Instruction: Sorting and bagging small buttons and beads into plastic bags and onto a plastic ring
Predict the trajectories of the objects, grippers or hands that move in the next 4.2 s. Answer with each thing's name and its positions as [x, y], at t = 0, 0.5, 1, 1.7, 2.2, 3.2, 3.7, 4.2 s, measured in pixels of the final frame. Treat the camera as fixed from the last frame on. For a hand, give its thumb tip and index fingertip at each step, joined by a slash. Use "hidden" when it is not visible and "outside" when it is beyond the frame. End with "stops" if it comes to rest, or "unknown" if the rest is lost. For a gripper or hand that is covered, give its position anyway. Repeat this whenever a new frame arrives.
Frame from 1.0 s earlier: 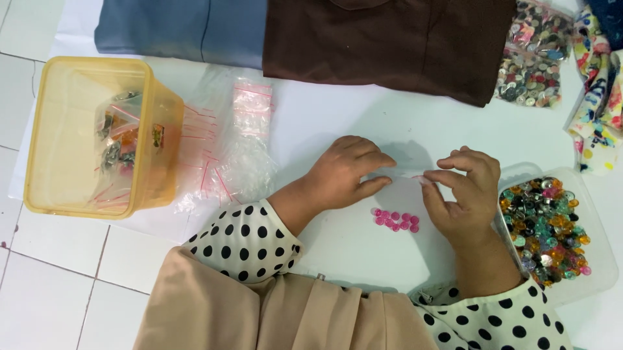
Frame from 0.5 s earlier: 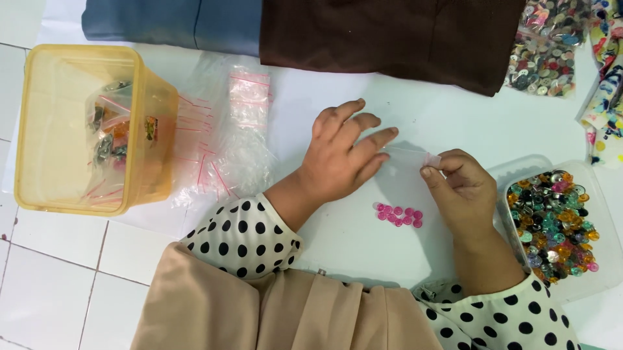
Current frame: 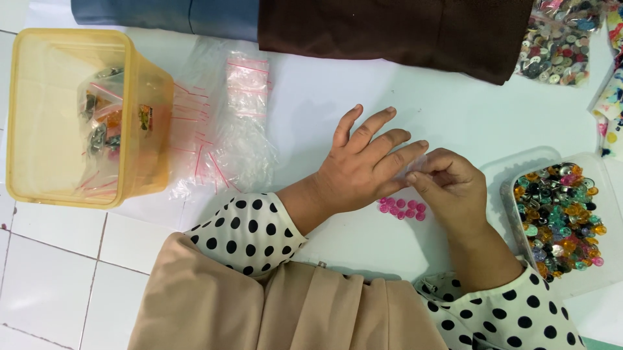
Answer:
small clear zip bag with red seal: [413, 171] [407, 175] [416, 186] [394, 153] [396, 162] [399, 185] [393, 166] [396, 181]
pink button: [412, 204] [412, 204] [412, 204] [412, 204] [412, 204] hidden hidden [433, 197]
left hand: [419, 172]/[424, 145] [406, 175]/[418, 154] [421, 195]/[425, 166] [399, 171]/[402, 133] [400, 178]/[407, 143] [406, 209]/[419, 161] [401, 192]/[407, 144] [404, 206]/[416, 160]
right hand: [410, 177]/[419, 173] [411, 169]/[421, 160] [408, 169]/[418, 163] [416, 213]/[423, 199] [424, 212]/[425, 212] [426, 191]/[439, 182] [409, 214]/[406, 202] [429, 193]/[440, 191]

